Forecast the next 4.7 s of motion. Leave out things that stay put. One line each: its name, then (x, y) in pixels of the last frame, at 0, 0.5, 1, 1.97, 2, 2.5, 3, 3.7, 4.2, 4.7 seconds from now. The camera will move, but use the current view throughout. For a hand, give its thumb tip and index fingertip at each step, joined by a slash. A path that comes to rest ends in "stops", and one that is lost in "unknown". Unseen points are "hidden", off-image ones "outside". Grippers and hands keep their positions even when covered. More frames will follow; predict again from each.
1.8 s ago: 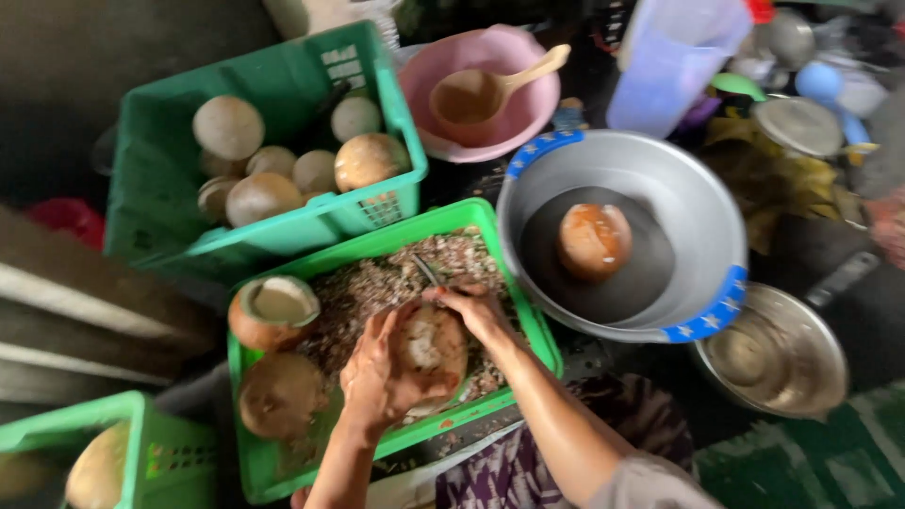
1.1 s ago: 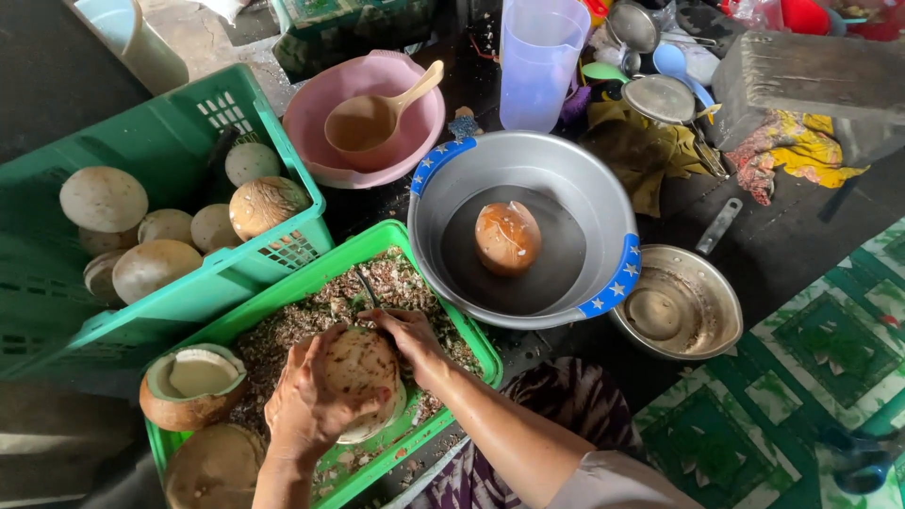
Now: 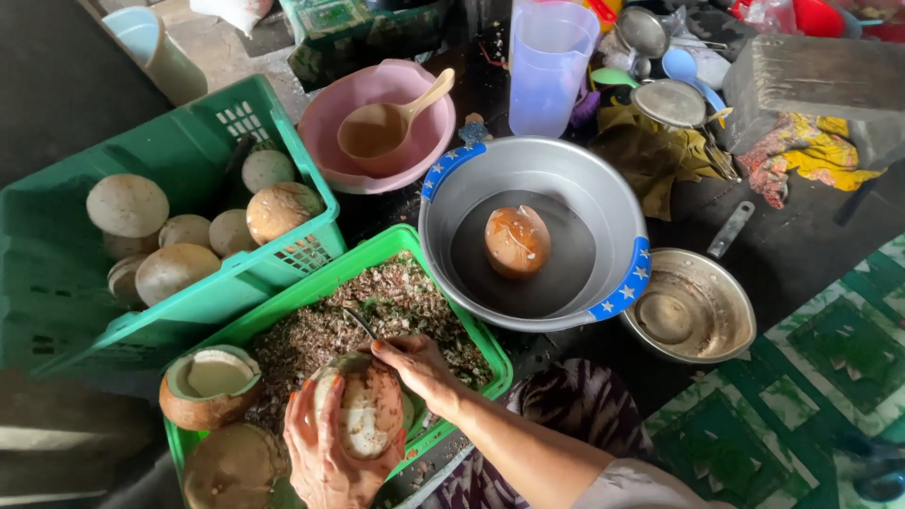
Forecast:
partly peeled whitish coconut: (361, 407) (352, 408) (356, 408) (356, 398) (355, 397) (352, 413) (363, 404) (365, 398) (361, 398) (370, 390)
metal scraping tool: (362, 327) (309, 428) (350, 352) (361, 337) (352, 352) (332, 374) (365, 344) (346, 316) (345, 334) (366, 309)
left hand: (397, 422)/(334, 377) (372, 410)/(333, 365) (389, 427)/(329, 363) (392, 431)/(331, 356) (386, 427)/(334, 354) (377, 434)/(326, 358) (389, 423)/(338, 352) (397, 417)/(341, 351) (383, 415)/(337, 359) (402, 419)/(344, 348)
right hand: (373, 345)/(360, 347) (341, 414)/(336, 395) (349, 373)/(348, 364) (367, 353)/(371, 358) (362, 368)/(364, 364) (360, 372)/(362, 362) (376, 339)/(358, 347) (347, 340)/(353, 347) (351, 360)/(351, 353) (370, 328)/(359, 321)

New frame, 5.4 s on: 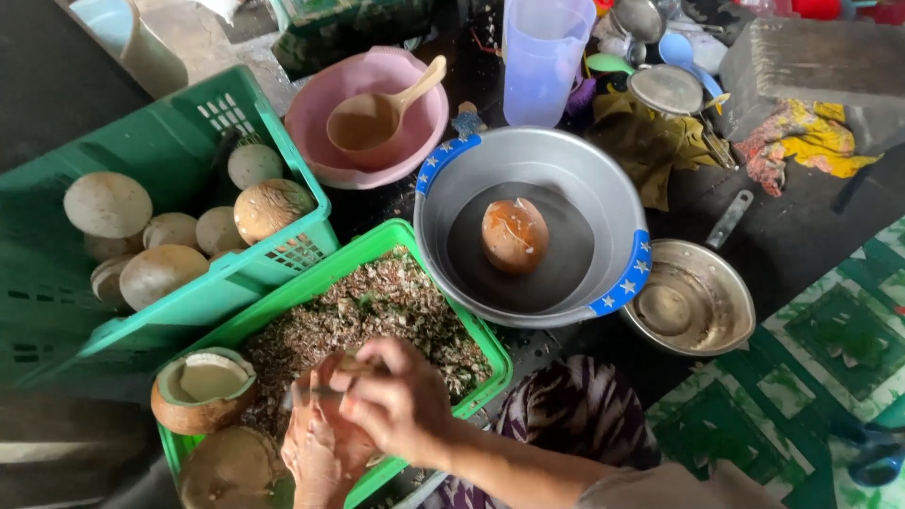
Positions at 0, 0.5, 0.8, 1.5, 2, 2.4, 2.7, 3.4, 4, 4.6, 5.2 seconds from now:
partly peeled whitish coconut: (344, 414) (352, 404) (361, 396) (363, 402) (358, 409) (357, 409) (368, 400) (373, 397) (354, 391) (376, 391) (378, 398)
metal scraping tool: (318, 393) (330, 396) (353, 337) (364, 349) (338, 409) (328, 418) (366, 349) (388, 331) (326, 397) (385, 322) (364, 327)
left hand: (391, 414)/(342, 355) (383, 397)/(345, 355) (399, 404)/(344, 355) (406, 420)/(338, 356) (391, 399)/(353, 360) (389, 406)/(344, 356) (400, 411)/(353, 352) (410, 427)/(347, 346) (381, 400)/(345, 352) (412, 424)/(354, 349) (412, 417)/(355, 349)
right hand: (351, 385)/(350, 370) (354, 388)/(351, 369) (359, 354)/(363, 363) (365, 360)/(372, 345) (359, 396)/(358, 381) (352, 399)/(344, 379) (353, 374)/(359, 371) (385, 353)/(373, 352) (354, 392)/(352, 376) (387, 327)/(386, 330) (365, 346)/(365, 354)

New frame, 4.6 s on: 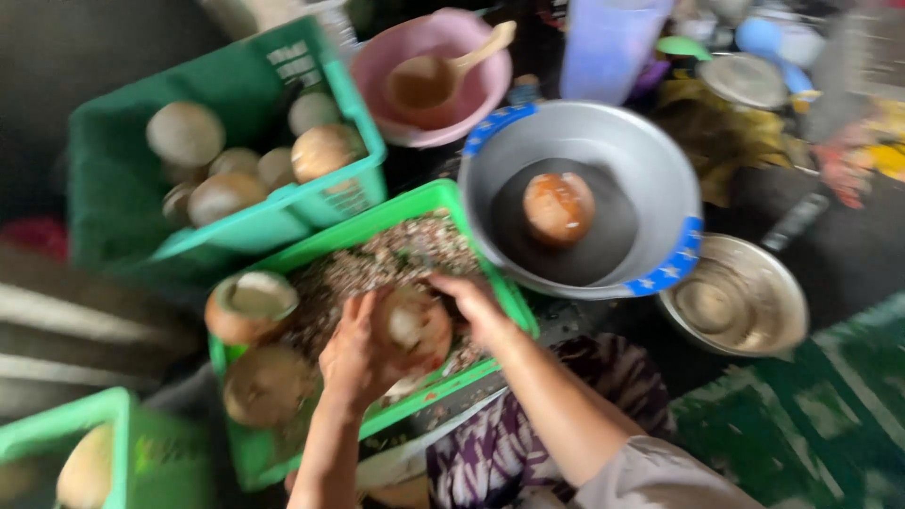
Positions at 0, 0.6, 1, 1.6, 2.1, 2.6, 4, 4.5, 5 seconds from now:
metal scraping tool: (424, 270) (405, 270) (390, 292) (417, 259) (422, 258) (416, 260) (416, 260) (417, 259) (400, 257)
left hand: (437, 365)/(392, 287) (438, 360)/(393, 289) (431, 358)/(380, 294) (435, 354)/(393, 284) (430, 344)/(385, 287) (400, 322)/(353, 291) (395, 340)/(361, 293) (414, 355)/(380, 288) (426, 353)/(385, 284)
right hand: (426, 273)/(423, 278) (403, 287)/(402, 296) (392, 305)/(396, 303) (418, 280)/(411, 291) (418, 279)/(412, 282) (415, 267)/(412, 282) (417, 274)/(415, 293) (412, 277)/(410, 294) (401, 290)/(392, 290)

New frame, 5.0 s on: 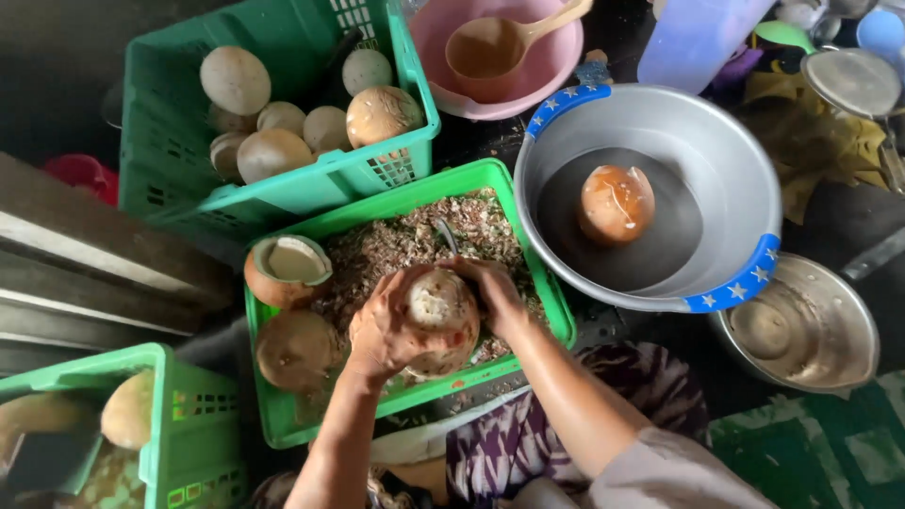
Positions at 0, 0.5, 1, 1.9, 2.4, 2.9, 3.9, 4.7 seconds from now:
partly peeled whitish coconut: (436, 318) (434, 318) (419, 333) (438, 326) (440, 318) (434, 320) (442, 326) (437, 331)
metal scraping tool: (448, 240) (447, 247) (395, 312) (465, 246) (455, 262) (444, 264) (452, 252) (448, 255)
left hand: (465, 342)/(429, 266) (463, 344)/(432, 267) (449, 351)/(427, 271) (468, 358)/(406, 287) (464, 348)/(425, 269) (467, 354)/(433, 275) (446, 345)/(434, 266) (467, 346)/(435, 274)
right hand: (445, 275)/(436, 273) (446, 276)/(440, 281) (429, 305)/(426, 303) (464, 261)/(449, 256) (473, 265)/(450, 266) (441, 285)/(439, 299) (454, 276)/(450, 282) (442, 278)/(444, 285)

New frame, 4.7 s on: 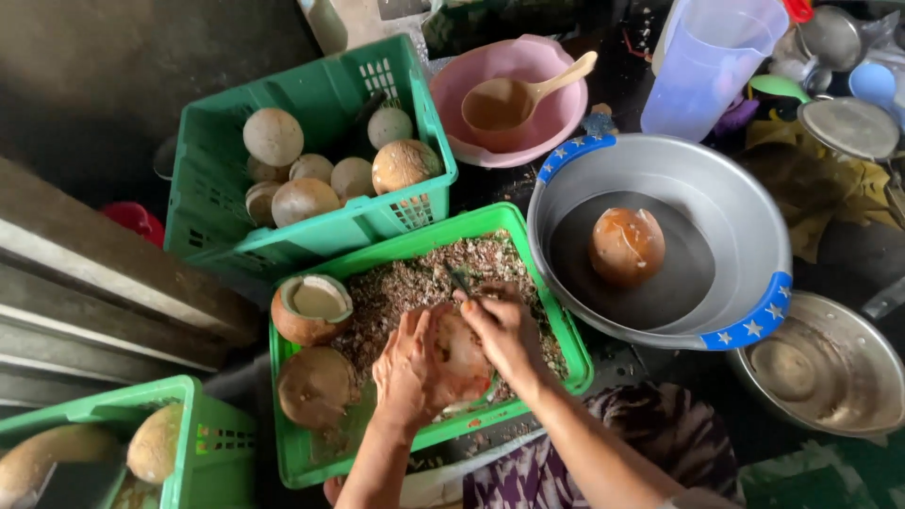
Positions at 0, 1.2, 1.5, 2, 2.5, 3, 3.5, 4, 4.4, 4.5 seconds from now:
partly peeled whitish coconut: (451, 359) (452, 343) (439, 340) (446, 353) (442, 355) (455, 344) (457, 349) (450, 338) (452, 338) (444, 343)
metal scraping tool: (462, 286) (474, 296) (419, 330) (462, 312) (442, 315) (461, 270) (472, 278) (487, 263) (462, 265) (451, 296)
left hand: (480, 374)/(449, 303) (478, 362)/(441, 296) (466, 352)/(446, 298) (484, 379)/(441, 296) (474, 373)/(452, 304) (478, 392)/(443, 298) (481, 394)/(455, 307) (471, 382)/(415, 306) (486, 377)/(451, 296) (482, 375)/(447, 299)
right hand: (457, 308)/(458, 314) (463, 310)/(461, 310) (446, 334)/(452, 331) (459, 316)/(459, 319) (452, 332)/(449, 325) (466, 287)/(464, 297) (461, 287)/(460, 300) (477, 287)/(474, 283) (460, 287)/(450, 293) (452, 302)/(445, 301)

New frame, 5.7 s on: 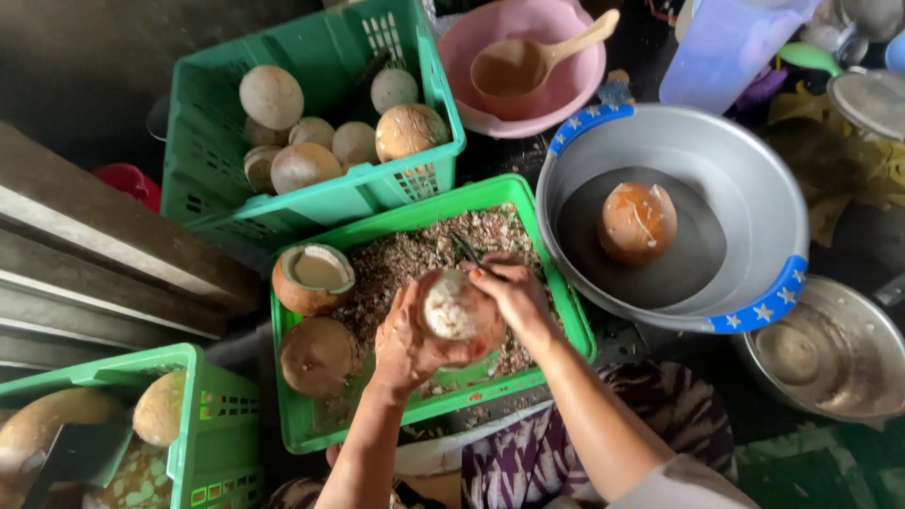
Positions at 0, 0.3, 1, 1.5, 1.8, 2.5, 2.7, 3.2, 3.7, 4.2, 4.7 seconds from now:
partly peeled whitish coconut: (457, 314) (453, 315) (448, 295) (626, 227) (621, 245) (634, 272) (634, 278) (678, 251) (667, 255) (651, 252) (419, 107)
metal scraping tool: (474, 257) (448, 286) (513, 226) (649, 213) (657, 218) (755, 236) (752, 238) (752, 243) (740, 242) (726, 185) (760, 235)
left hand: (482, 347)/(430, 272) (485, 350)/(447, 270) (408, 290)/(421, 263) (655, 261)/(632, 190) (653, 275)/(633, 208) (633, 236)/(608, 214) (644, 233)/(619, 243) (690, 276)/(680, 211) (684, 195)/(622, 220) (642, 204)/(654, 217) (391, 131)/(432, 119)
right hand: (462, 274)/(465, 287) (459, 295)/(457, 294) (533, 232)/(505, 245) (651, 232)/(639, 254) (660, 232)/(651, 256) (778, 213)/(750, 207) (778, 216)/(749, 209) (782, 228)/(753, 213) (728, 236)/(730, 226) (716, 205)/(711, 205) (780, 216)/(766, 204)

